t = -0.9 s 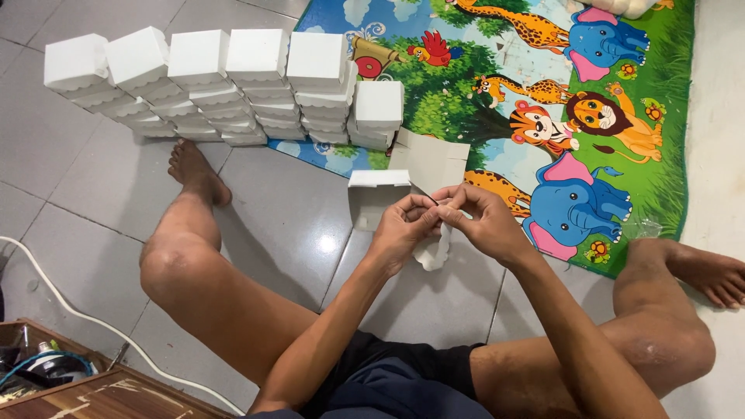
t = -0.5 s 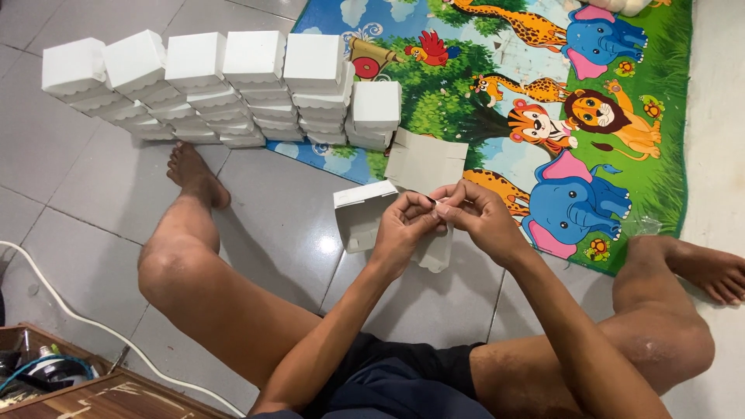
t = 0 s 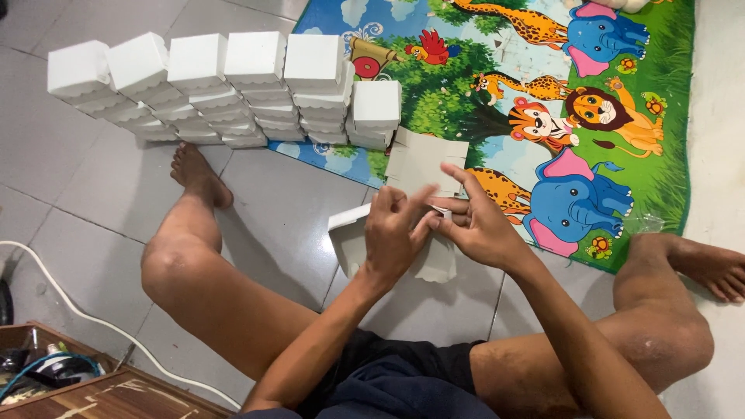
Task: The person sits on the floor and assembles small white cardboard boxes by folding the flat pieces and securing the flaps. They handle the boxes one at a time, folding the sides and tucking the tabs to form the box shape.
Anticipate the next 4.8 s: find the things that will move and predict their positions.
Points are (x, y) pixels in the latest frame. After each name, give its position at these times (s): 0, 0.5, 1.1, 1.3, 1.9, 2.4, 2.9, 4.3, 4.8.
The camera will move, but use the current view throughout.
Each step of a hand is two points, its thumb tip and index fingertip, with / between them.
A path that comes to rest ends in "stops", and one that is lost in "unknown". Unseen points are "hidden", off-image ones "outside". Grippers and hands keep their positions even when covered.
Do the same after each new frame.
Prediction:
white cardboard box with scalloped lid: (393, 241) (434, 194) (434, 159) (427, 167) (422, 168) (412, 190) (411, 185) (419, 177) (415, 166)
left hand: (436, 209)/(427, 191) (380, 128)/(394, 117) (391, 168)/(393, 158) (395, 160)/(404, 169) (381, 124)/(405, 140) (380, 127)/(424, 168) (401, 160)/(384, 154) (412, 177)/(406, 119) (401, 158)/(398, 109)
right hand: (432, 220)/(442, 163) (455, 203)/(454, 177) (463, 174)/(463, 160) (469, 175)/(464, 165) (455, 172)/(450, 175) (458, 181)/(445, 164) (456, 176)/(450, 159) (458, 175)/(452, 165) (449, 186)/(448, 160)

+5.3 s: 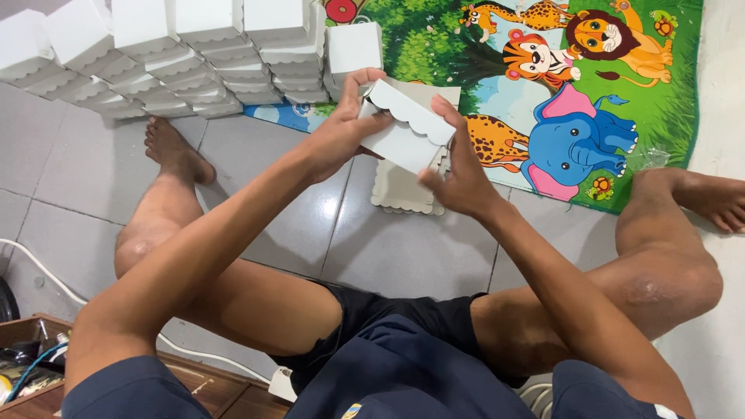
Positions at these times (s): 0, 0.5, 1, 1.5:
white cardboard box with scalloped lid: (406, 126) (423, 134) (413, 138) (415, 132)
left hand: (393, 114)/(383, 84) (417, 131)/(392, 79) (412, 135)/(390, 83) (404, 143)/(403, 93)
right hand: (420, 171)/(435, 104) (408, 163)/(444, 114) (403, 170)/(435, 121) (420, 147)/(438, 112)

